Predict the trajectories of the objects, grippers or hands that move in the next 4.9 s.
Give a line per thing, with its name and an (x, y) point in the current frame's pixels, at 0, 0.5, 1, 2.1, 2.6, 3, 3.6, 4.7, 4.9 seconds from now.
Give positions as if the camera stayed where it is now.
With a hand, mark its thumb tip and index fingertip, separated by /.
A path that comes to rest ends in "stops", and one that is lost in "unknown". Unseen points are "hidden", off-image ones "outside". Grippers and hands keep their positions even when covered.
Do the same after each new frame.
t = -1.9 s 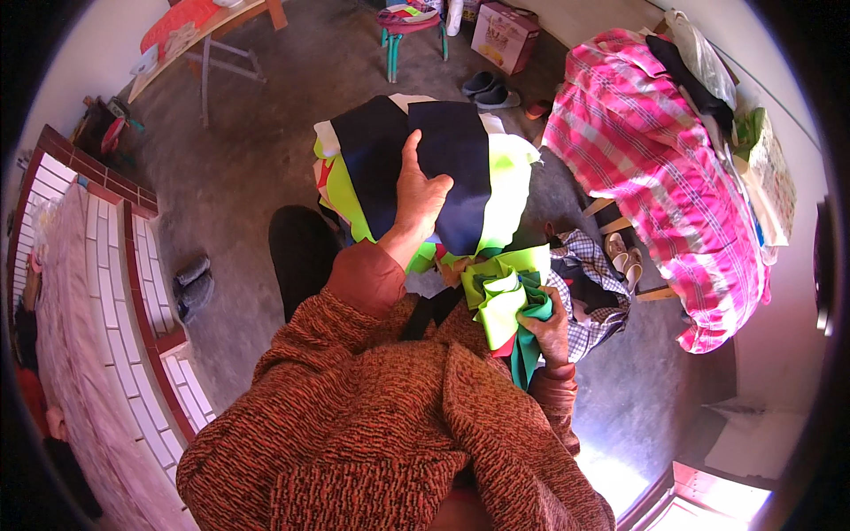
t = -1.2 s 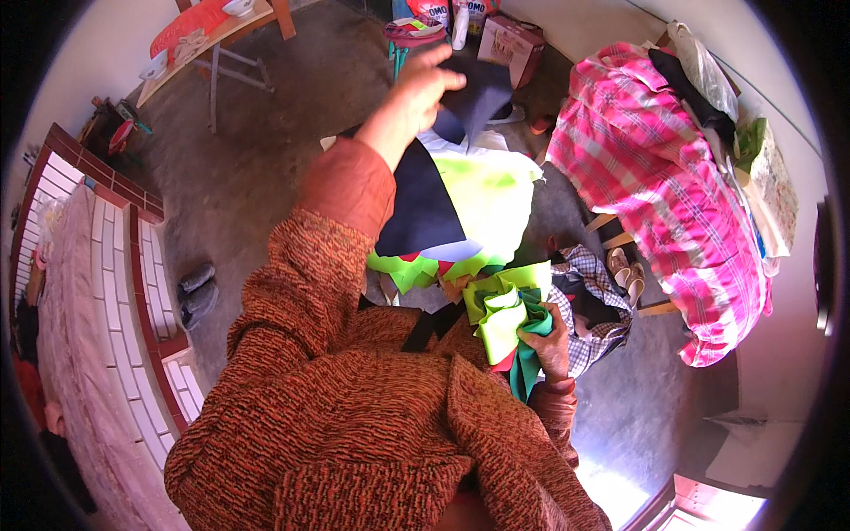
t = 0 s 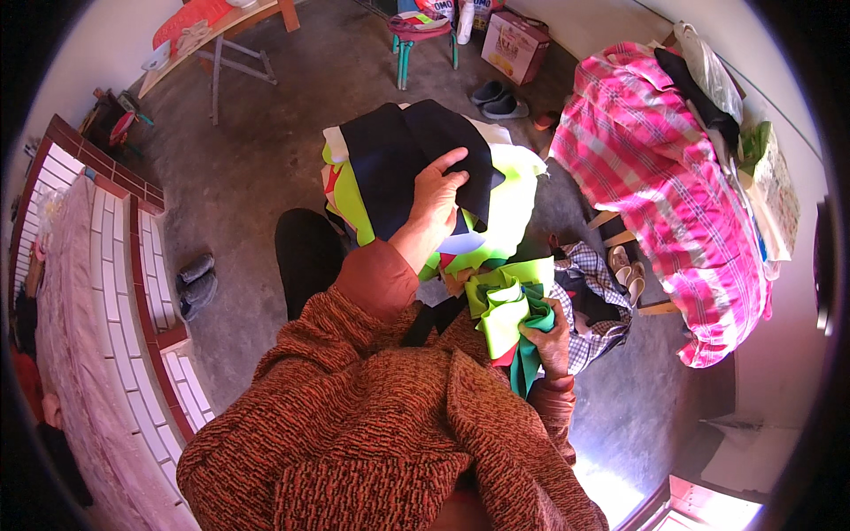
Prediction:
navy fabric piece: (454, 146) (466, 162) (466, 157) (467, 177) (470, 180) (469, 182) (468, 182) (490, 191) (490, 191)
left hand: (470, 173)/(469, 148) (475, 212)/(473, 187) (498, 219)/(500, 182) (425, 117)/(408, 112) (451, 131)/(437, 115) (447, 129)/(443, 111) (442, 113)/(443, 98) (511, 318)/(514, 282) (500, 317)/(505, 287)
right hand: (521, 326)/(536, 304) (521, 326)/(537, 303) (520, 326)/(536, 303) (521, 332)/(539, 310) (520, 332)/(538, 310) (521, 332)/(538, 308) (522, 330)/(539, 308) (545, 310)/(542, 301) (568, 308)/(556, 304)

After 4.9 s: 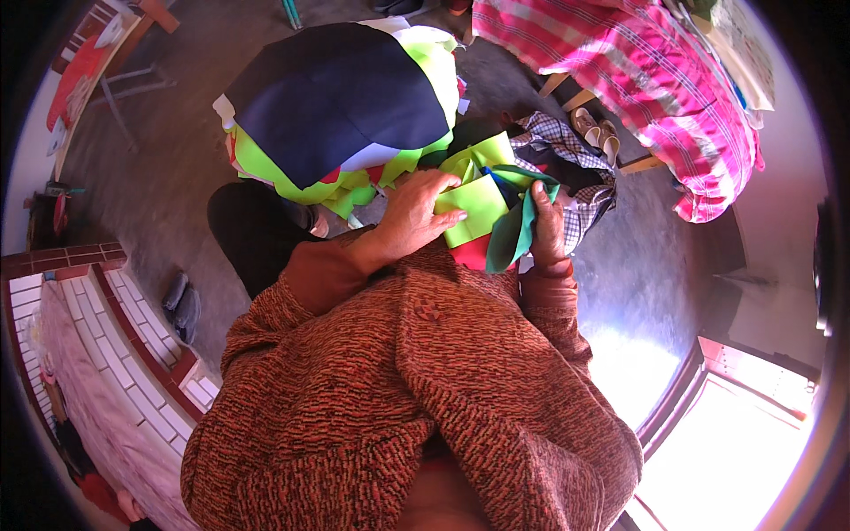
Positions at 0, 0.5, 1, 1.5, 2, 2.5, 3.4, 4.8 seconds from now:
bunch of colorful fabric scraps: (489, 206) (505, 203) (485, 184) (473, 185) (471, 195) (468, 195) (465, 198) (461, 206)
lime green fabric piece: hidden (566, 163) (490, 121) (484, 121) (474, 118) outside (406, 53) (390, 57)
left hand: (462, 215)/(456, 181) (459, 219)/(456, 187) (457, 217)/(454, 185) (456, 136)/(440, 105) (465, 131)/(458, 129) outside (380, 66)/(358, 36) (460, 167)/(449, 151)
right hand: (538, 184)/(524, 183) (593, 180)/(572, 164) (532, 132)/(499, 122) (532, 136)/(488, 119) (530, 144)/(495, 128) (482, 157)/(479, 140) (474, 156)/(472, 140) (472, 143)/(461, 138)

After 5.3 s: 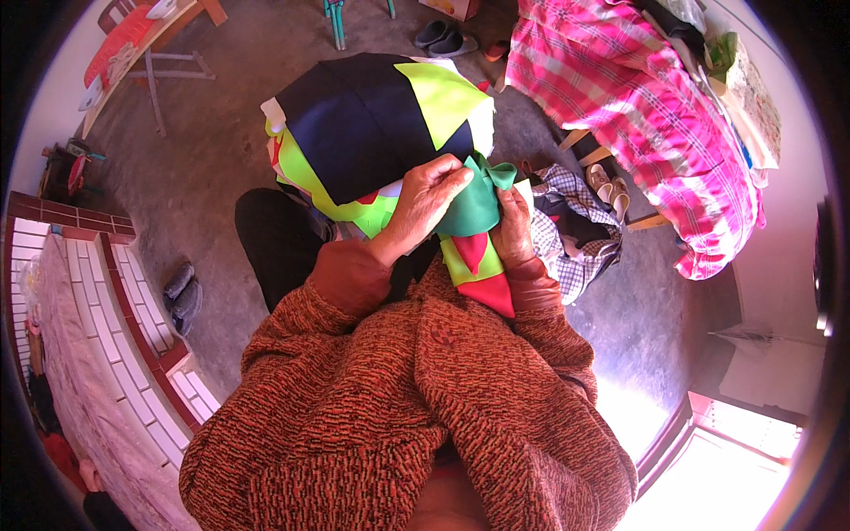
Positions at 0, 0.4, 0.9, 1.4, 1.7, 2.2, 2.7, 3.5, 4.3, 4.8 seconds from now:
bunch of colorful fabric scraps: (481, 242) (478, 238) (481, 259) (481, 260) (481, 260) (478, 263) (474, 248) (475, 253) (476, 259) (472, 252)
dark green triangular fabric piece: (469, 206) (472, 171) (472, 215) (470, 222) (471, 230) (467, 233) (383, 138) (405, 144) (376, 103) (376, 103)
dark green notched fabric piece: (499, 174) (509, 174) (511, 169) (509, 175) (505, 170) (509, 182) (502, 182) (503, 184) (499, 180) (439, 152)
left hand: (469, 174)/(462, 185) (452, 157)/(449, 169) (463, 205)/(462, 196) (486, 194)/(483, 172) (485, 209)/(486, 192) (467, 229)/(459, 209) (374, 123)/(372, 118) (382, 132)/(360, 96) (489, 201)/(494, 175) (410, 128)/(411, 127)
right hand: (503, 186)/(490, 176) (513, 182)/(502, 176) (517, 185)/(499, 173) (513, 188)/(498, 173) (512, 190)/(506, 172) (526, 192)/(517, 174) (523, 191)/(519, 175) (521, 192)/(516, 174) (506, 194)/(499, 176) (502, 188)/(500, 183)

